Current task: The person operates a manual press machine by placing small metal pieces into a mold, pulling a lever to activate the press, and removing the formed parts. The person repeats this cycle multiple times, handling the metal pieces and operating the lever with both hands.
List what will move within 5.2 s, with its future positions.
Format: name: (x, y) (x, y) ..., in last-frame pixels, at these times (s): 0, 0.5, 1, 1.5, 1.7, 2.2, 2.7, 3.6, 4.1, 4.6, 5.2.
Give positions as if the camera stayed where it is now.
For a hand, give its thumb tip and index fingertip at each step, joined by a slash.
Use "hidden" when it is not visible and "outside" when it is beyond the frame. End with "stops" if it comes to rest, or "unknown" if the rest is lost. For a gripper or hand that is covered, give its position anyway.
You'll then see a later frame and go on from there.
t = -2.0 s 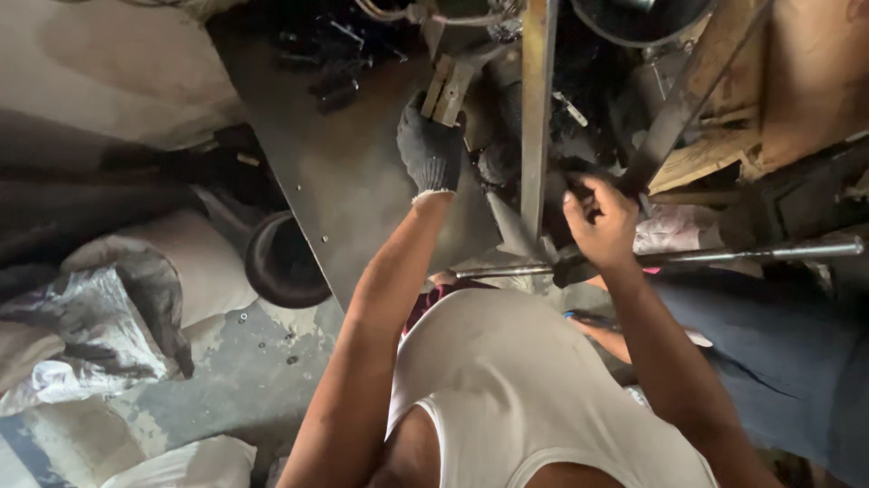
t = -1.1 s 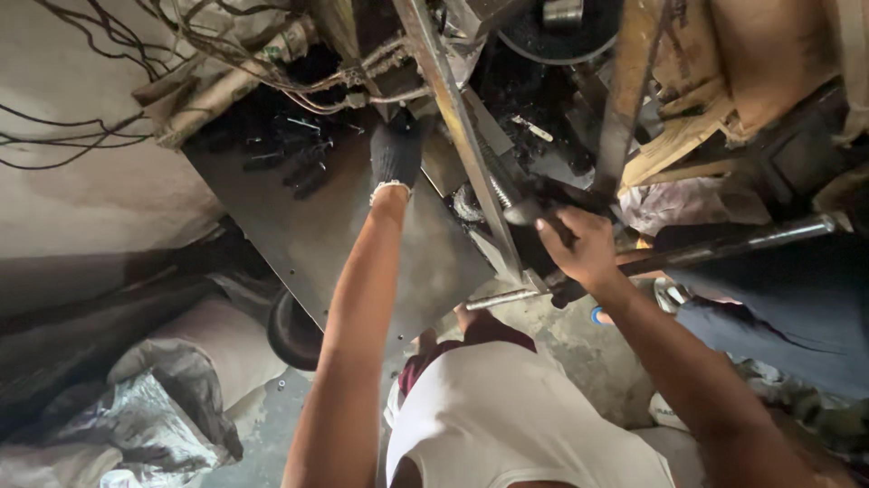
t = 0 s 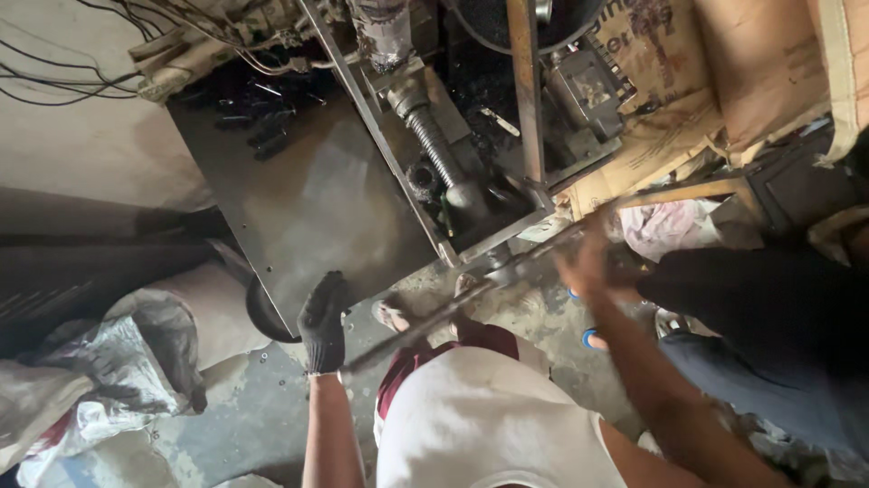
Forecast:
long steel crank bar of the clamp screw: (505, 275) (509, 272) (537, 283) (520, 281) (523, 274) (505, 269) (529, 274) stops
small control switch lever: hidden hidden hidden hidden hidden (628, 98) (613, 92) (584, 59) stops
left hand: (339, 296)/(334, 277) (380, 305)/(384, 283) (454, 329)/(446, 324) (422, 334)/(415, 333) (421, 334)/(414, 334) (422, 205)/(393, 176) (422, 146)/(408, 144) (439, 169)/(427, 170) stops
right hand: (547, 249)/(562, 231) (584, 281)/(576, 273) (732, 183)/(739, 166) (702, 169)/(691, 169) (695, 161)/(681, 163) (688, 159)/(665, 157) (641, 105)/(636, 86) (592, 66)/(590, 58) (594, 67)/(592, 58) stops

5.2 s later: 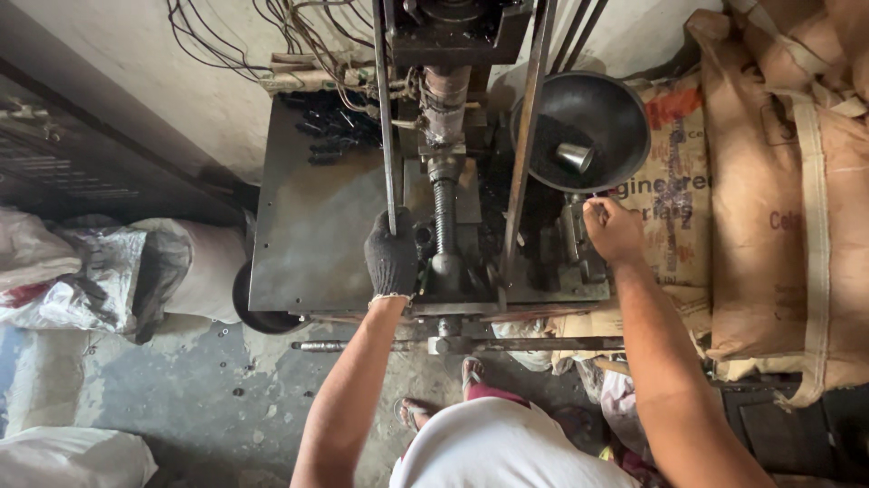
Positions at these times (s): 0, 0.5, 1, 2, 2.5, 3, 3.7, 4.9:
small control switch lever: (596, 205) (597, 204) (598, 206) (617, 252) (618, 258) hidden hidden (574, 254)
left hand: (403, 210)/(401, 214) (402, 210)/(402, 215) (405, 211)/(406, 217) (408, 214)/(401, 205) (409, 234)/(394, 213) (368, 340)/(371, 327) (362, 333)/(374, 324) (361, 334)/(368, 327)
right hand: (585, 206)/(590, 202) (589, 205)/(593, 202) (594, 204)/(595, 204) (598, 265)/(606, 255) (612, 270)/(624, 246) (542, 204)/(547, 195) (469, 145)/(477, 137) (711, 46)/(728, 49)

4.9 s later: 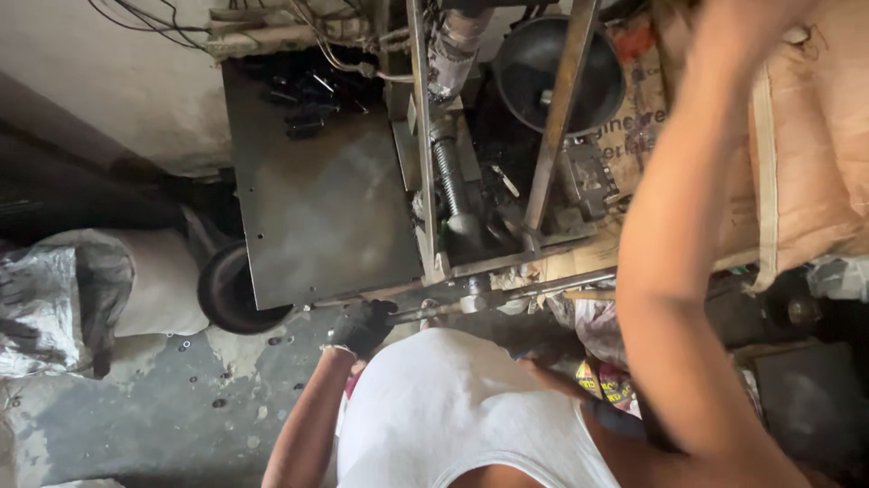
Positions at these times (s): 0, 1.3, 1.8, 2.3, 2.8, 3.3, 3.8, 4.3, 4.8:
grooved metal mold half: hidden hidden hidden hidden hidden (372, 163) (336, 224) (369, 227) (377, 242)
metal mold half with round cavities: hidden hidden hidden hidden hidden (386, 177) (356, 238) (386, 245) (393, 252)
long steel crank bar of the clamp screw: (481, 301) (499, 303) (510, 304) (486, 298) stops
left hand: (391, 319)/(394, 310) (351, 278)/(356, 265) (354, 280)/(359, 268) (393, 220)/(392, 204) (427, 110)/(398, 98) (369, 177)/(348, 146) (359, 246)/(317, 197) (377, 244)/(364, 190) (380, 257)/(383, 197)
right hand: outside (387, 328)/(379, 322) (656, 256)/(648, 255) (618, 197)/(625, 187) (467, 119)/(467, 127) (491, 196)/(489, 187) (478, 227)/(483, 225) stops

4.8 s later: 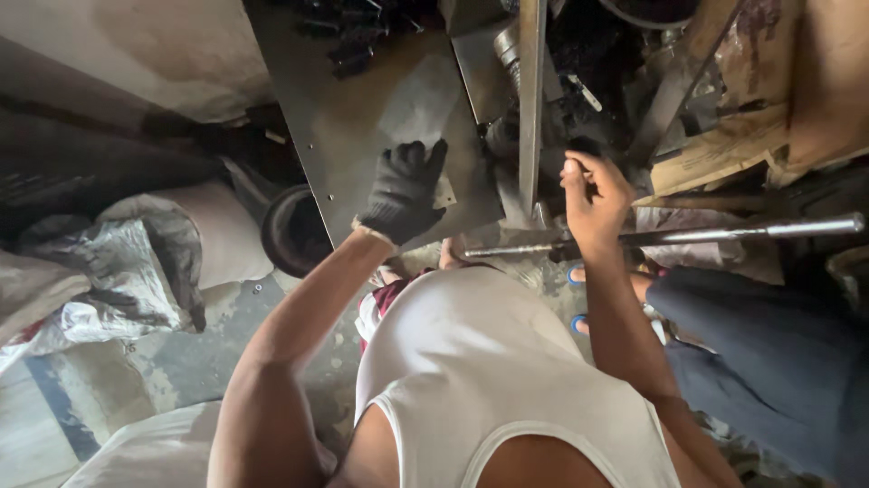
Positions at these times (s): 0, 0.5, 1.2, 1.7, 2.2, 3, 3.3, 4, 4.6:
grooved metal mold half: (437, 194) (361, 214) (362, 206) (368, 206) (358, 202) (391, 171) (434, 52) (448, 11) hidden
metal mold half with round cavities: (444, 194) (417, 179) (417, 179) (422, 179) (401, 190) (410, 174) (452, 61) (460, 19) hidden
black molded cluster of rings: hidden (417, 182) (402, 101) hidden hidden hidden hidden hidden hidden
left hand: (442, 210)/(438, 141) (385, 242)/(337, 184) (386, 238)/(325, 179) (391, 236)/(331, 181) (375, 236)/(333, 180) (408, 186)/(373, 161) (452, 84)/(419, 62) (457, 34)/(440, 13) (477, 34)/(471, 34)
right hand: (569, 163)/(570, 154) (439, 174)/(446, 169) (398, 77)/(400, 78) (434, 192)/(408, 149) (414, 219)/(375, 172) (558, 181)/(564, 159) (570, 145)/(579, 125) (558, 148)/(565, 141) (565, 143)/(572, 144)

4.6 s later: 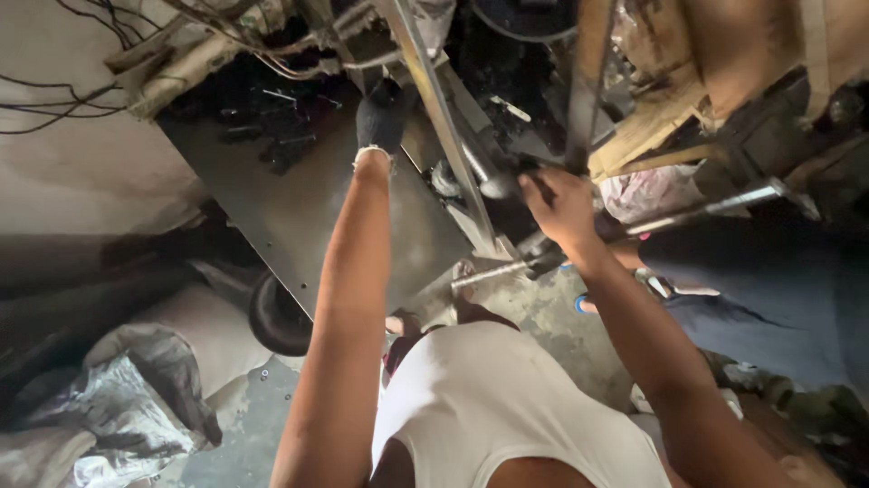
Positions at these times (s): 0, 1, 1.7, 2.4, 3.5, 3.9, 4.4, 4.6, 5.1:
long steel crank bar of the clamp screw: (546, 258) (516, 261) (534, 262) (532, 265) (541, 261) (561, 262) stops
small control switch lever: hidden (621, 79) (621, 79) (621, 79) (621, 79) (599, 61) (569, 39) (575, 39) (579, 39)
left hand: (411, 95)/(406, 95) (362, 294)/(352, 277) (480, 309)/(471, 281) (439, 326)/(432, 319) (471, 159)/(443, 153) (480, 161)/(456, 159) (483, 173)/(467, 175) stops
right hand: (523, 183)/(530, 182) (497, 282)/(491, 274) (724, 142)/(739, 131) (699, 142)/(693, 142) (685, 124)/(673, 118) (611, 79)/(607, 65) (594, 49)/(589, 42) (601, 46)/(593, 38) (605, 48)/(596, 40)

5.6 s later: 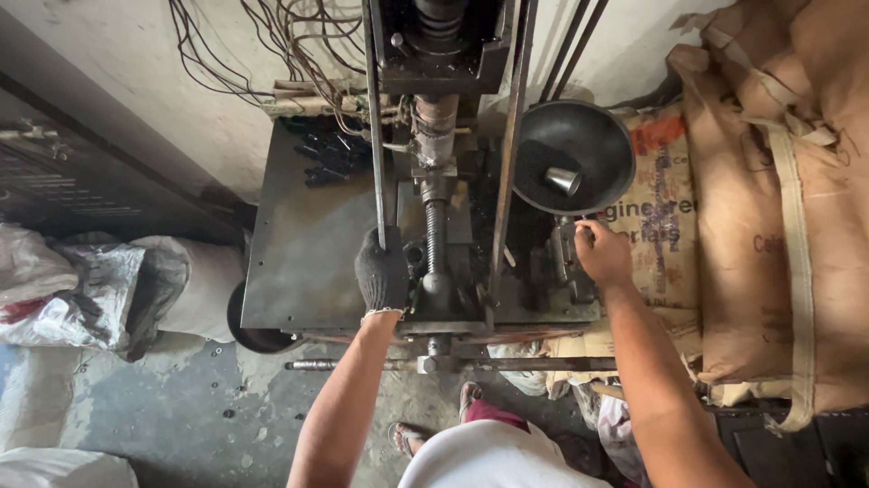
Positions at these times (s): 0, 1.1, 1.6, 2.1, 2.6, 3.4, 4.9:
small control switch lever: (584, 226) (584, 233) (586, 213) (595, 243) (609, 269) hidden (587, 268)
left hand: (392, 227)/(390, 230) (390, 230)/(389, 232) (389, 220)/(390, 224) (392, 222)/(394, 224) (393, 217)/(390, 214) (365, 353)/(368, 343) (354, 341)/(365, 339)
right hand: (579, 230)/(577, 221) (579, 231)/(577, 226) (594, 219)/(588, 210) (582, 253)/(594, 238) (594, 288)/(607, 261) (523, 202)/(522, 197) unknown

